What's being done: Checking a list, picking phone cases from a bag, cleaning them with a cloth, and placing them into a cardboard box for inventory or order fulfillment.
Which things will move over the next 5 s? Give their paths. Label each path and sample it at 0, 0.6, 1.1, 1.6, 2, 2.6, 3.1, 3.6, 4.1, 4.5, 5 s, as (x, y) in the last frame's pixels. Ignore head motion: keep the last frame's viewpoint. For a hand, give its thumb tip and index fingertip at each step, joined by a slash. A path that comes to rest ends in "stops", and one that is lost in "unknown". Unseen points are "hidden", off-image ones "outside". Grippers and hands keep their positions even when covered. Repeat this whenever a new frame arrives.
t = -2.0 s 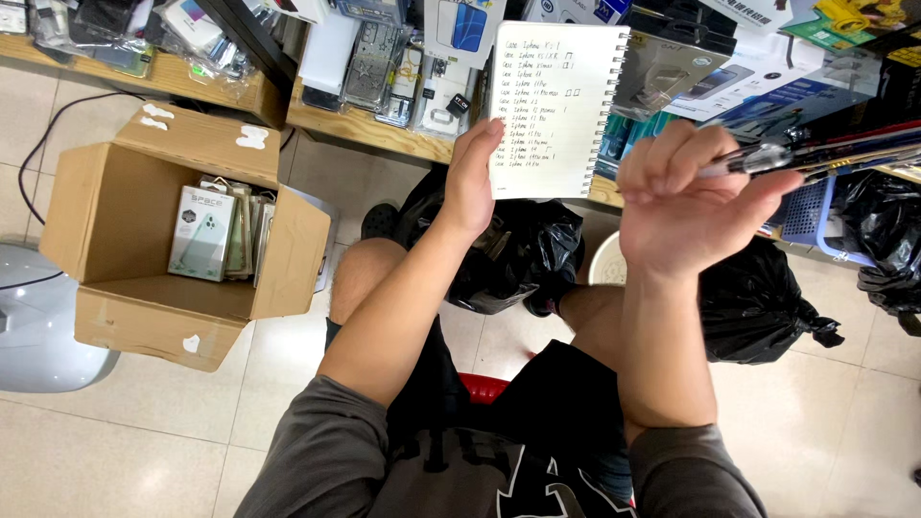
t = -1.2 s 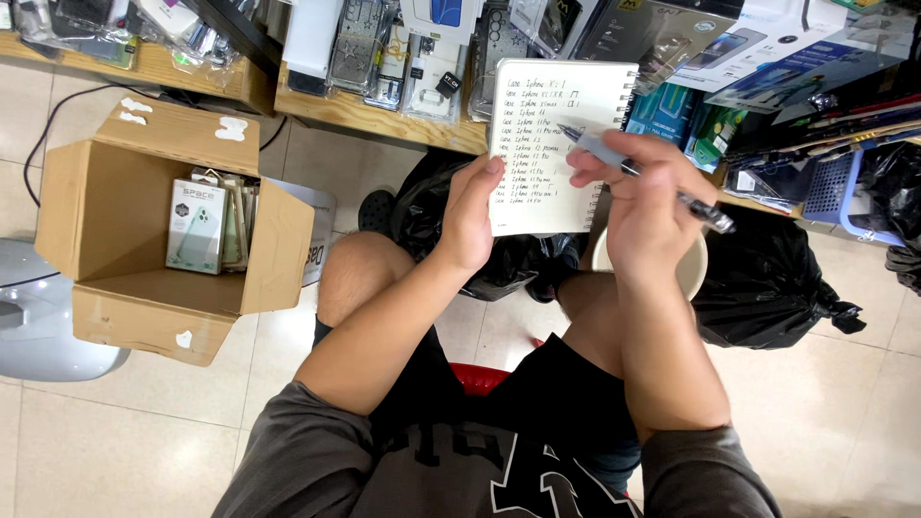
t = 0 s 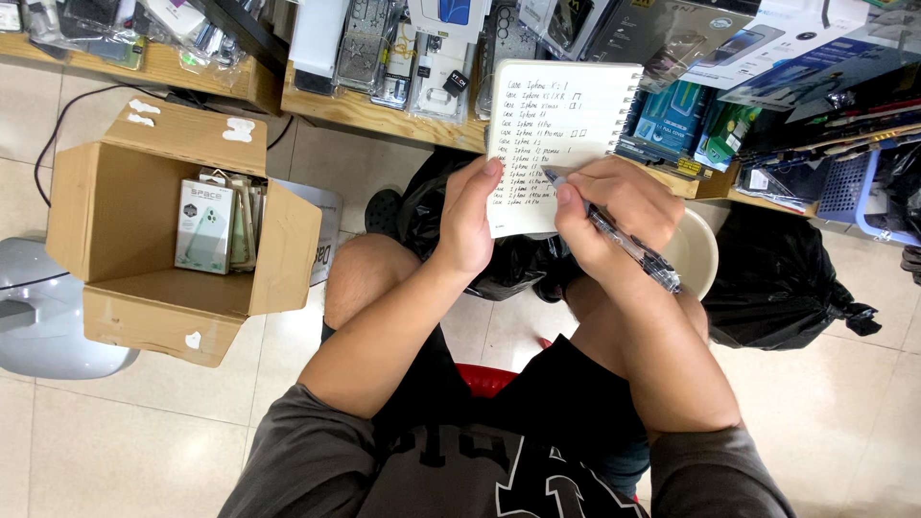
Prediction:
white spiral notebook: (558, 147) (563, 147) (562, 147) (558, 147) (556, 148) (565, 147) (544, 126) (680, 140) (677, 118) (688, 108) (688, 108)
black and clear pen: (612, 230) (616, 232) (617, 229) (620, 228) (617, 227) (639, 222) (637, 167) (678, 150) (696, 143) (705, 140) hidden
gray cleaning cloth: hidden hidden hidden hidden hidden hidden hidden (524, 148) (545, 131) stops
left hand: (499, 149)/(532, 170) (500, 151)/(533, 170) (501, 150)/(535, 169) (498, 149)/(531, 166) (497, 149)/(530, 165) (500, 149)/(530, 162) (485, 128)/(513, 127) (546, 144)/(537, 145) (567, 153)/(555, 155) (566, 158)/(551, 161) (543, 139)/(546, 136)
right hand: (557, 177)/(567, 192) (558, 177)/(567, 194) (557, 175)/(568, 193) (564, 172)/(572, 189) (562, 171)/(570, 191) (571, 169)/(576, 184) (565, 144)/(563, 123) (691, 146)/(698, 146) (695, 142)/(691, 146) (697, 148)/(706, 145) (647, 85)/(636, 97)

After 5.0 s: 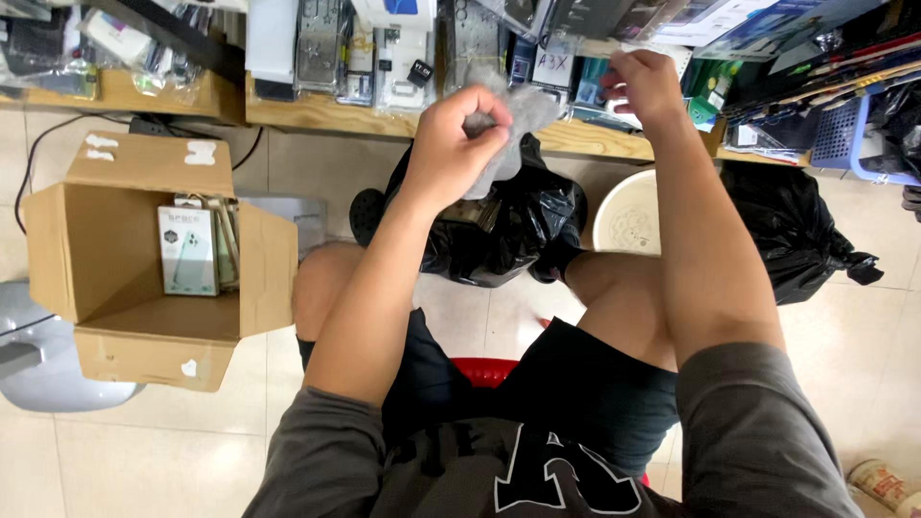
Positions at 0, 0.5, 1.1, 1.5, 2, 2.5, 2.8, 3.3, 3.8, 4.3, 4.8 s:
gray cleaning cloth: (507, 127) (545, 120) (631, 90) (600, 89) (597, 81) (658, 65) (638, 97) (592, 113) (526, 163) (447, 250) (642, 155)
yellow phone case in clear package: hidden hidden hidden hidden hidden (536, 122) (530, 155) (506, 198) (479, 247) (407, 147) (446, 174)
left hand: (505, 134)/(507, 131) (470, 106)/(455, 73) (467, 217)/(447, 194) (463, 237)/(453, 226) (489, 223)/(480, 229) (491, 149)/(477, 155) (489, 195)/(490, 184) (477, 240)/(521, 141) (450, 198)/(510, 150) (334, 148)/(456, 114) (373, 157)/(461, 112)
right hand: (615, 56)/(606, 69) (569, 119)/(574, 99) (639, 72)/(643, 66) (604, 78)/(612, 52) (609, 70)/(609, 48) (674, 40)/(674, 54) (613, 89)/(605, 90) (565, 137)/(580, 100) (455, 253)/(443, 196) (430, 325)/(389, 293) (678, 214)/(717, 208)

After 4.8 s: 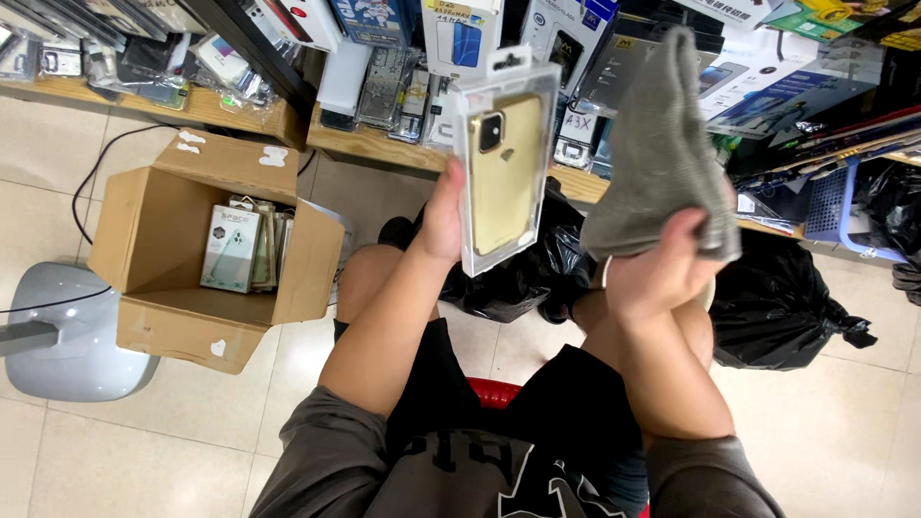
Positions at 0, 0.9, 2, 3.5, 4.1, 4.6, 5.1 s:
gray cleaning cloth: (662, 165) (491, 219) (499, 196) (585, 192) (597, 188) (642, 154) (641, 145)
yellow phone case in clear package: (504, 165) (479, 137) (459, 141) (553, 168) (555, 167) (567, 196) (569, 198)
left hand: (450, 143)/(522, 119) (419, 134)/(490, 112) (423, 152)/(463, 101) (540, 240)/(560, 152) (546, 241)/(559, 151) (543, 265)/(574, 179) (563, 272)/(586, 185)
right hand: (690, 215)/(722, 209) (465, 278)/(452, 233) (490, 227)/(492, 189) (585, 233)/(576, 186) (596, 227)/(584, 190) (671, 169)/(659, 107) (658, 158)/(635, 121)

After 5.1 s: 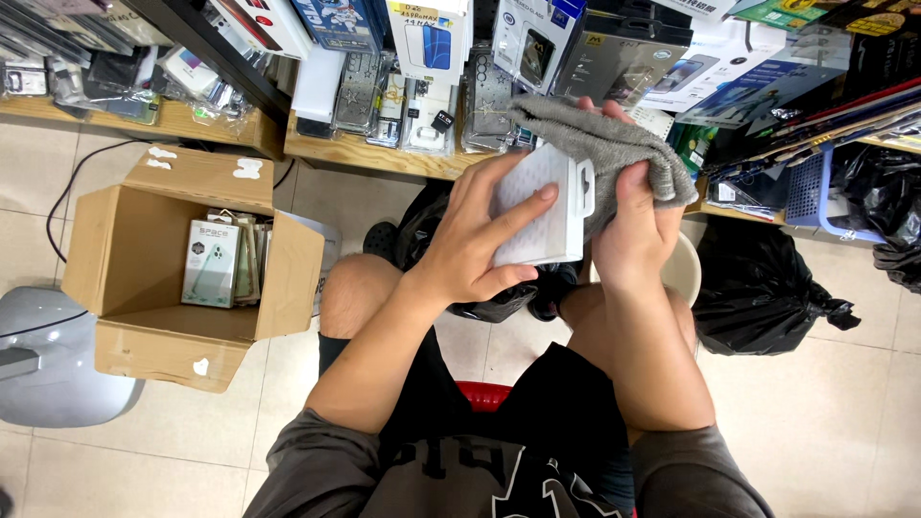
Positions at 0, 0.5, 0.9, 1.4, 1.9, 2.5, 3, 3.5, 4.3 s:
gray cleaning cloth: (607, 151) (600, 154) (591, 154) (568, 190) (546, 155) (546, 155) (584, 149) (463, 219) (529, 143)
yellow phone case in clear package: (540, 206) (520, 178) (519, 191) (466, 150) (460, 160) (474, 168) (495, 197) (447, 147) (502, 207)
left hand: (538, 281)/(556, 192) (543, 237)/(531, 164) (541, 236)/(540, 177) (493, 184)/(492, 131) (503, 189)/(491, 144) (515, 200)/(504, 153) (516, 202)/(504, 136) (384, 133)/(480, 120) (498, 181)/(498, 136)
right hand: (624, 164)/(600, 126) (611, 160)/(604, 132) (597, 163)/(571, 135) (600, 158)/(569, 161) (559, 173)/(550, 144) (558, 163)/(550, 135) (602, 163)/(596, 124) (444, 285)/(419, 256) (517, 191)/(521, 143)

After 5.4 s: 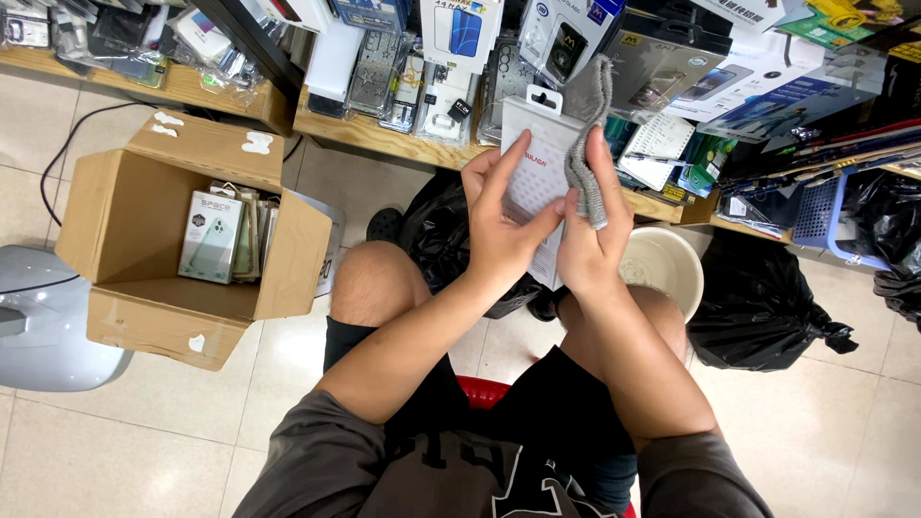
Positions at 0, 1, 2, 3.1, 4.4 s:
gray cleaning cloth: (587, 144) (476, 221) (552, 149) (612, 137) (573, 174)
yellow phone case in clear package: (535, 180) (405, 135) (500, 245) (545, 198) (510, 177)
left hand: (569, 206)/(522, 139) (369, 97)/(370, 87) (487, 158)/(537, 149) (533, 180)/(539, 160) (489, 153)/(498, 112)
right hand: (575, 188)/(595, 140) (483, 253)/(463, 227) (484, 261)/(494, 181) (606, 154)/(625, 107) (552, 175)/(557, 141)

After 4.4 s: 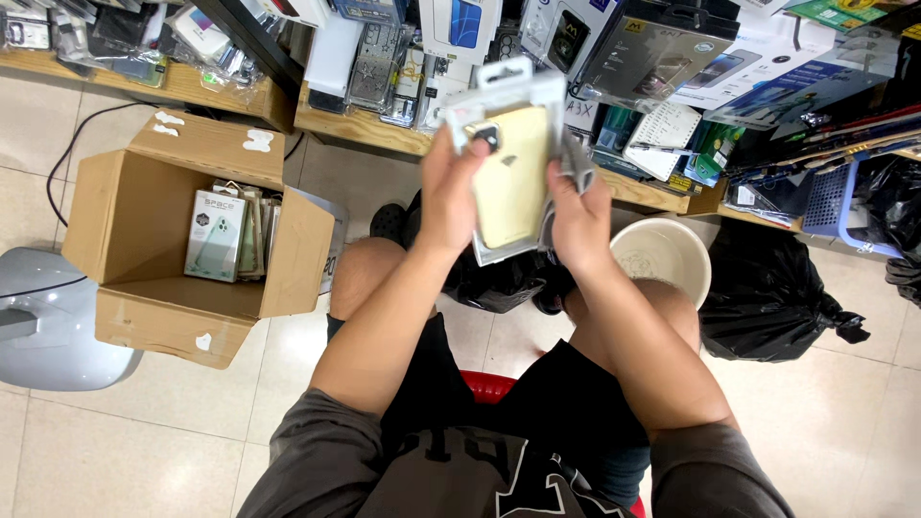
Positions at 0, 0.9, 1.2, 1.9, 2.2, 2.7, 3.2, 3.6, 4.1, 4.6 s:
gray cleaning cloth: (573, 165) (531, 174) (517, 172) (488, 191) (521, 164) (567, 176) (550, 188) (566, 154) (484, 256) (636, 154)
yellow phone case in clear package: (508, 170) (435, 128) (435, 137) (444, 144) (436, 136) (485, 121) (506, 192) (523, 246) (484, 155) (515, 186)
left hand: (485, 146)/(494, 103) (382, 115)/(450, 86) (381, 120)/(454, 94) (400, 131)/(441, 100) (373, 125)/(442, 100) (451, 117)/(465, 72) (502, 153)/(532, 129) (524, 167)/(552, 118) (419, 99)/(503, 76) (487, 138)/(529, 92)
right hand: (552, 166)/(557, 132) (514, 224)/(527, 175) (486, 217)/(487, 181) (470, 235)/(445, 213) (503, 195)/(491, 168) (576, 151)/(564, 124) (560, 193)/(554, 146) (522, 199)/(521, 149) (456, 316)/(420, 276) (663, 173)/(632, 175)

